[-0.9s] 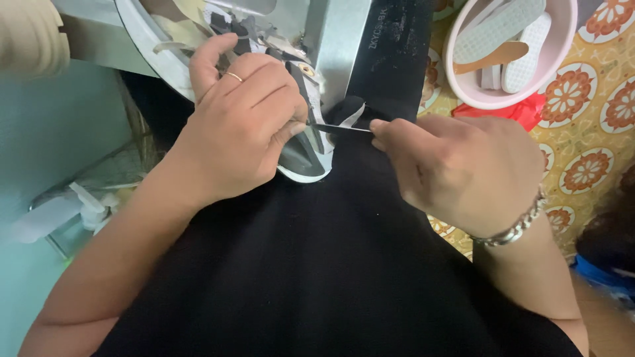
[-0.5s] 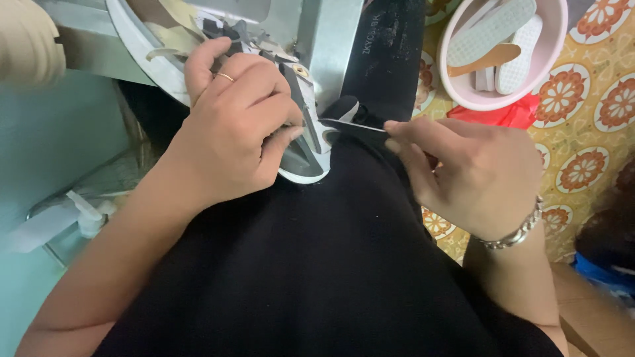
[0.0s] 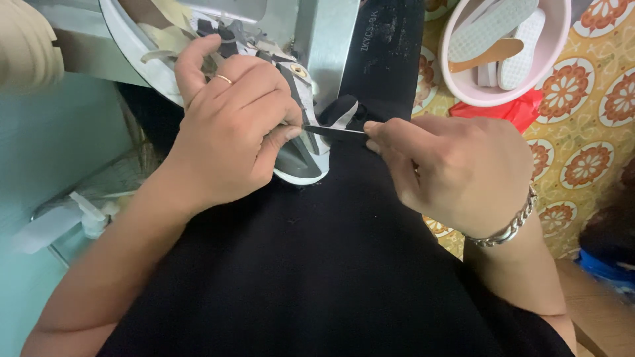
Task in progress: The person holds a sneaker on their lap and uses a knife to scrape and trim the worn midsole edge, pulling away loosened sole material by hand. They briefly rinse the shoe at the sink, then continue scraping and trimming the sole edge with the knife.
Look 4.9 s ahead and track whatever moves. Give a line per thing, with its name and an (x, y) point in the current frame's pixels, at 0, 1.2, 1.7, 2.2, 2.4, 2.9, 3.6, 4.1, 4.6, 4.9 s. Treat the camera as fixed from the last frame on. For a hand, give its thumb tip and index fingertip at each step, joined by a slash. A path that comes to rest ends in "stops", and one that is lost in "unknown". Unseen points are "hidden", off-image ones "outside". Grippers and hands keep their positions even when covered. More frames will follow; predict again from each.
metal table knife: (367, 136) (362, 147) (385, 144) (361, 150) (360, 152) (362, 160) (373, 151) (366, 155) (362, 159) (366, 168)
left hand: (291, 124)/(286, 132) (297, 123)/(290, 127) (300, 130)/(293, 128) (299, 122)/(294, 132) (298, 121)/(291, 135) (295, 121)/(292, 131) (301, 127)/(291, 135) (304, 123)/(300, 132) stops
right hand: (374, 140)/(381, 138) (379, 164)/(368, 151) (391, 151)/(395, 145) (369, 157)/(373, 154) (373, 169)/(365, 154) (371, 178)/(366, 160) (378, 161)/(381, 156) (373, 166)/(373, 158) (368, 173)/(369, 162) (373, 179)/(379, 176)

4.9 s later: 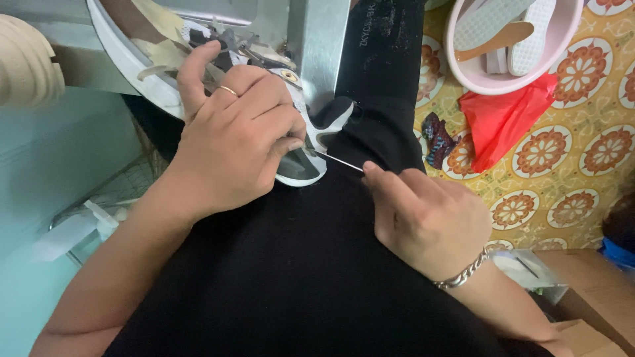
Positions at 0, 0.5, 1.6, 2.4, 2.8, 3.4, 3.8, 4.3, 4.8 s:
grey, white and beige sneaker: (218, 83) (222, 82) (216, 82) (225, 84) (216, 84) (229, 89) (231, 83) (247, 73) (277, 63)
metal table knife: (362, 171) (363, 161) (386, 154) (348, 133) (375, 118) (376, 101) (401, 85) (431, 105) (435, 139)
left hand: (296, 129)/(291, 139) (298, 131)/(290, 141) (304, 149)/(297, 146) (296, 145)/(298, 85) (282, 126)/(275, 133) (294, 164)/(277, 159) (298, 159)/(279, 160) (283, 157)/(269, 144) (258, 65)/(222, 17)
right hand: (370, 181)/(375, 179) (372, 168)/(372, 162) (391, 159)/(397, 158) (363, 154)/(363, 142) (357, 139)/(365, 120) (321, 133)/(347, 107) (332, 123)/(350, 112) (359, 147)/(373, 126) (361, 178)/(384, 156)

